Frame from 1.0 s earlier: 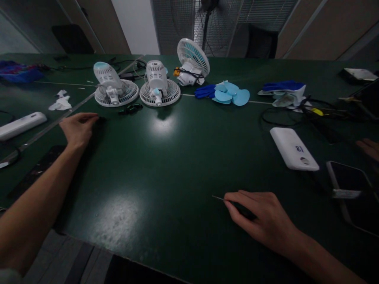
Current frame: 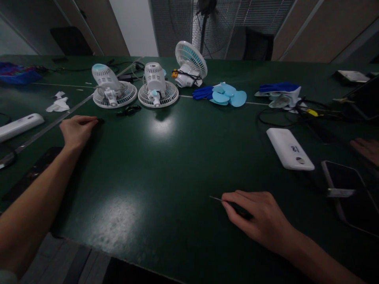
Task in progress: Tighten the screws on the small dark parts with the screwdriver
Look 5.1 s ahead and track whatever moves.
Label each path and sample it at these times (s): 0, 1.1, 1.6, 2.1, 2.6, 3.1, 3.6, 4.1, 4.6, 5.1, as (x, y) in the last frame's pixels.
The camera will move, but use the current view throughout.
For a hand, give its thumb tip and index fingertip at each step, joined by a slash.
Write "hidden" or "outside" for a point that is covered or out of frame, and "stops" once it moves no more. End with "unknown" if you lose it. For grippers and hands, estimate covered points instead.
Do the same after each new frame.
small black-handled screwdriver: (236, 207) (235, 207) (235, 207) (235, 207) (234, 206) (234, 207) (234, 206) (234, 207) (234, 208) (230, 218)
small black plastic housing: (101, 121) (117, 127) (134, 133) (131, 136) (132, 135) (131, 136) (132, 137) (131, 137) (183, 180) (201, 208)
tiny green circuit board: hidden hidden hidden hidden hidden hidden (131, 134) (130, 134) (181, 180) (200, 208)
left hand: (99, 123)/(95, 119) (115, 129)/(115, 126) (131, 136)/(135, 132) (131, 136)/(129, 132) (131, 136)/(131, 132) (131, 138)/(129, 133) (128, 141)/(129, 137) (130, 141)/(128, 137) (173, 184)/(177, 183) (196, 214)/(202, 214)
right hand: (229, 206)/(220, 201) (228, 206)/(219, 201) (229, 206)/(220, 200) (228, 205)/(220, 201) (227, 205)/(221, 203) (228, 206)/(219, 200) (228, 205)/(219, 200) (228, 206)/(219, 201) (228, 207)/(219, 204) (224, 214)/(216, 213)

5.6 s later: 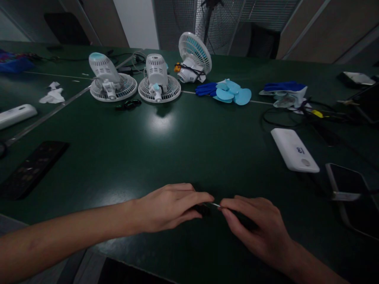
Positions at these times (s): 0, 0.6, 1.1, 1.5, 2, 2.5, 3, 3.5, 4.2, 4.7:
small black-handled screwdriver: (236, 214) (246, 204) (252, 204) (249, 203) (248, 204) (248, 205) (247, 205) stops
small black plastic housing: (203, 210) (198, 212) (158, 178) (132, 157) (106, 135) stops
tiny green circuit board: (210, 211) (218, 211) hidden hidden hidden hidden hidden hidden hidden hidden
left hand: (199, 218)/(212, 203) (204, 219)/(217, 200) (183, 176)/(187, 174) (122, 131)/(123, 129) (106, 122)/(103, 119) (96, 123)/(92, 118) (102, 125)/(98, 118) (98, 123)/(97, 117) (93, 125)/(94, 118) (103, 131)/(102, 125)
right hand: (226, 213)/(217, 210) (236, 201)/(230, 199) (241, 201)/(235, 199) (238, 201)/(233, 197) (238, 202)/(231, 198) (237, 203)/(230, 199) (237, 204)/(230, 200) (237, 205)/(229, 199) stops

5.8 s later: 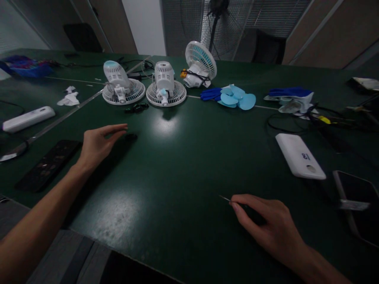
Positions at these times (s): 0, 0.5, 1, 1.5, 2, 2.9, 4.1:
left hand: (124, 133)/(126, 127) (129, 136)/(130, 132) (131, 138)/(131, 134) (131, 139)/(131, 134) (130, 135)/(131, 134) (129, 139)/(127, 133) (131, 140)/(132, 137)

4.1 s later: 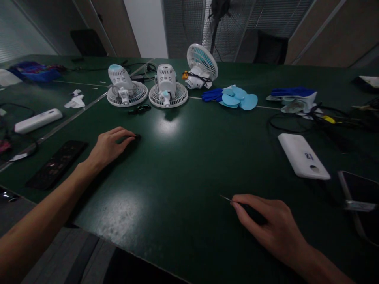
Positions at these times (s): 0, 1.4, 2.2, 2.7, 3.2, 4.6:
small black-handled screwdriver: (246, 208) (239, 217) (238, 219) (238, 215) (240, 219) (247, 212)
small black plastic housing: (137, 137) (199, 206) (200, 205) (201, 206) (200, 205) (212, 211)
left hand: (135, 140)/(136, 137) (207, 214)/(210, 206) (210, 214)/(212, 210) (208, 214)/(212, 211) (208, 214)/(210, 208) (206, 268)/(214, 217)
right hand: (237, 208)/(230, 203) (232, 217)/(228, 216) (232, 217)/(227, 219) (231, 216)/(227, 216) (232, 220)/(228, 220) (238, 210)/(233, 209)

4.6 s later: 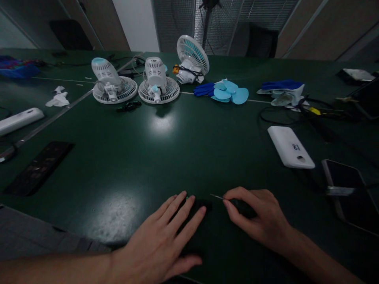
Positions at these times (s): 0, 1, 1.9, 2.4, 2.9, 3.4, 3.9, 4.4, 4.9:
small black plastic housing: (204, 205) (124, 135) (115, 131) stops
left hand: (198, 261)/(205, 211) (125, 146)/(122, 129) (100, 139)/(99, 127) (92, 128)/(95, 122) (96, 128)/(96, 126) (100, 133)/(99, 128) (98, 132)/(101, 130) (102, 136)/(102, 133) (100, 130)/(102, 125)

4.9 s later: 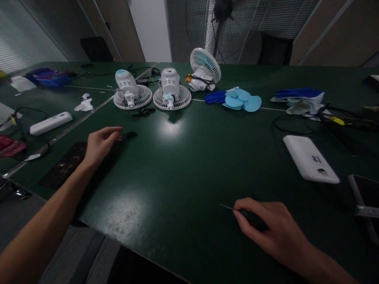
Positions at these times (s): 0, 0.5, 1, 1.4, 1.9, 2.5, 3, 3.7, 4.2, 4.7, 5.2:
small black plastic housing: (131, 134) (131, 134) (132, 135) (133, 135) (133, 135) (133, 134) (133, 135) (134, 134) (192, 178) (219, 204) (203, 201)
tiny green circuit board: (124, 136) (124, 137) (131, 132) (132, 132) hidden hidden hidden hidden hidden hidden (213, 202)
left hand: (120, 133)/(122, 128) (124, 135)/(122, 130) (128, 135)/(128, 131) (130, 135)/(129, 132) (130, 136)/(128, 132) (131, 136)/(132, 135) (131, 137)/(132, 134) (131, 137)/(130, 133) (180, 181)/(190, 178) (210, 207)/(222, 205) (213, 208)/(218, 203)

